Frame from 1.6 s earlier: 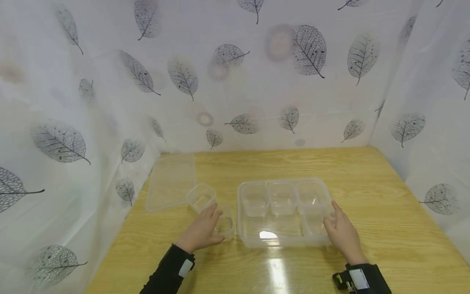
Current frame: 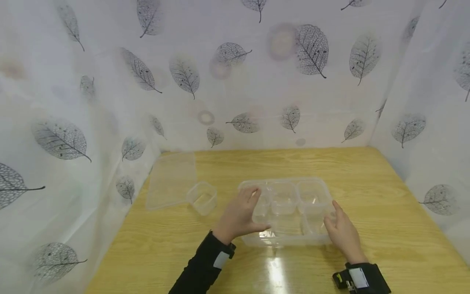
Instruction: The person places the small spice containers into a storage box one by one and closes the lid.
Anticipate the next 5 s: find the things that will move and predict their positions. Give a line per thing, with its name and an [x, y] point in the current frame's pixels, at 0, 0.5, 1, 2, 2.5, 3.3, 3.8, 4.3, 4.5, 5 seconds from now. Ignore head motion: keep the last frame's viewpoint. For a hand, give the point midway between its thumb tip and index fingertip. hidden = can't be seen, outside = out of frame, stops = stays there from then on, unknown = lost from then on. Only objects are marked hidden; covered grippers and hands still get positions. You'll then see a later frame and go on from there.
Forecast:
small clear plastic spice container: [264, 207] [282, 220] [287, 221] stops
small clear plastic spice container: [203, 198] [203, 198] [203, 198] [203, 198] [203, 198] [205, 199] [203, 201] [205, 202] [211, 194] [250, 217]
left hand: [265, 209] [281, 220] [285, 223] [270, 210] [212, 192] [198, 197] [198, 200] [201, 200] [208, 195] [244, 214]

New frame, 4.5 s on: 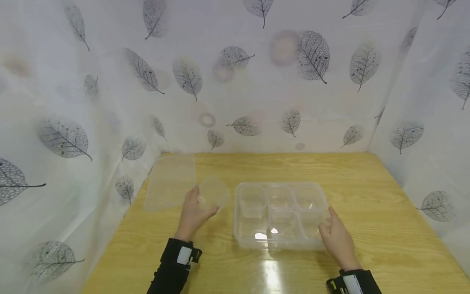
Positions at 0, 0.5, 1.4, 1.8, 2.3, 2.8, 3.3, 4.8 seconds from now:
small clear plastic spice container: [213, 195] [250, 218] [253, 225] stops
translucent rectangular plastic lid: [171, 181] [171, 181] [171, 181] [171, 181] [171, 181] [171, 181] [175, 185] [190, 185]
left hand: [208, 197] [244, 216] [248, 223] [245, 218] [243, 216] [201, 203] [193, 210] [177, 206]

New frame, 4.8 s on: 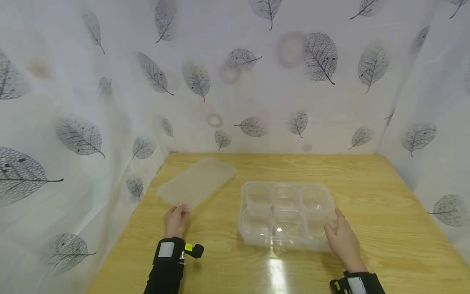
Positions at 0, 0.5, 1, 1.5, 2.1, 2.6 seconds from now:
translucent rectangular plastic lid: [198, 184] [220, 171] [280, 201] [287, 209] stops
left hand: [184, 204] [196, 200] [233, 219] [240, 219] [240, 221] [239, 211]
right hand: [333, 216] [338, 212] [342, 214] [343, 227] [342, 224] [342, 216]

